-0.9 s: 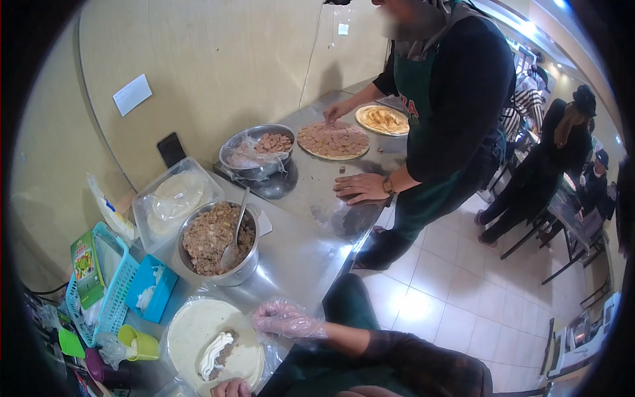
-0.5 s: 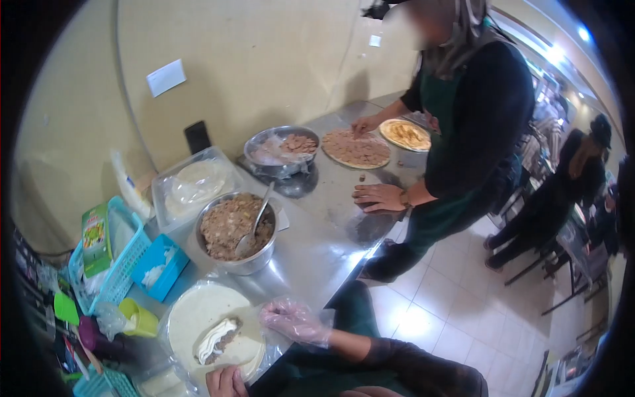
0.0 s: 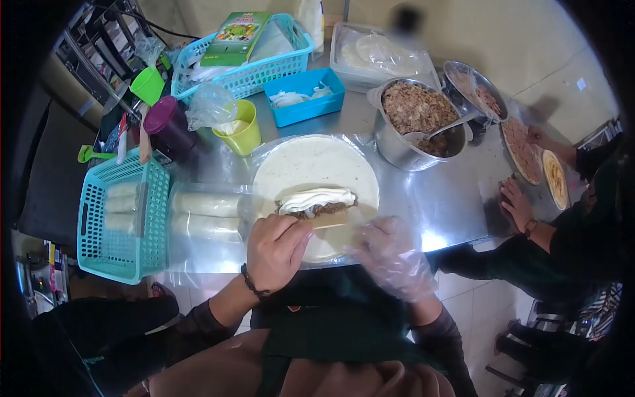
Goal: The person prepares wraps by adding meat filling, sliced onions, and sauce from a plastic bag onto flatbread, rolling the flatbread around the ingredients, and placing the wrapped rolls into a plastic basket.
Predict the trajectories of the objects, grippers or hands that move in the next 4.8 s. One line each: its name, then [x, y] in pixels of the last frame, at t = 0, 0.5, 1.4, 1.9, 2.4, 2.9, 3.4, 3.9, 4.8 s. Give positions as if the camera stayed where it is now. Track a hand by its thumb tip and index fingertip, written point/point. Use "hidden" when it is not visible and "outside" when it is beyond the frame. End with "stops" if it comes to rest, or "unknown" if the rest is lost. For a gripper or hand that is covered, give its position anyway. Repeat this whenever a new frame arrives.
flatbread wrap with meat filling: [316, 193] [308, 191] [303, 178] [308, 191] [317, 195] [323, 196] [322, 191] [312, 185] [309, 203]
left hand: [308, 235]/[309, 228] [289, 232]/[293, 223] [289, 178]/[294, 175] [293, 214]/[299, 198] [292, 213]/[302, 192] [313, 215]/[320, 183] [335, 214]/[349, 188] [337, 194]/[352, 178] [270, 225]/[277, 221]
right hand: [363, 246]/[362, 227] [361, 220]/[357, 212] [311, 208]/[311, 176] [317, 215]/[316, 194] [336, 206]/[334, 195] [381, 179]/[389, 156] [368, 192]/[374, 190] [350, 206]/[345, 196] [314, 234]/[297, 188]

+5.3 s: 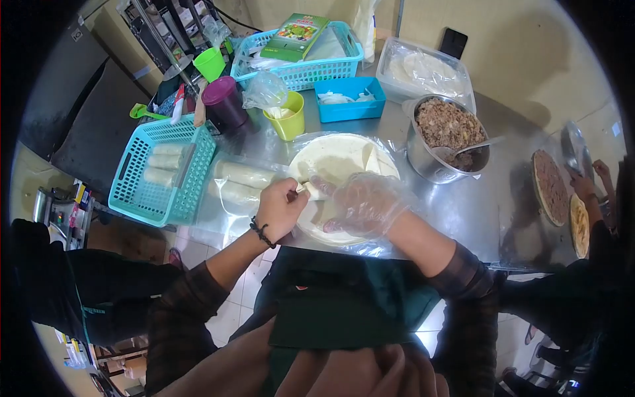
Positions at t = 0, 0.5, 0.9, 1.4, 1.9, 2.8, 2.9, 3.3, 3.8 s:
flatbread wrap with meat filling: [340, 184] [339, 185] [338, 184] [336, 182] [335, 184] [332, 170] [333, 172] [338, 170] [336, 165]
left hand: [304, 194]/[296, 193] [313, 200]/[296, 190] [304, 193]/[291, 184] [306, 201]/[312, 186] [307, 205]/[320, 182] [316, 178]/[322, 172] [315, 179]/[321, 172] [306, 167]/[309, 163] [311, 180]/[314, 165]
right hand: [329, 227]/[322, 180] [327, 226]/[321, 180] [330, 225]/[320, 177] [338, 210]/[338, 179] [361, 203]/[352, 180] [348, 173]/[354, 168] [354, 175]/[357, 171] [377, 167]/[379, 160] [374, 177]/[369, 162]

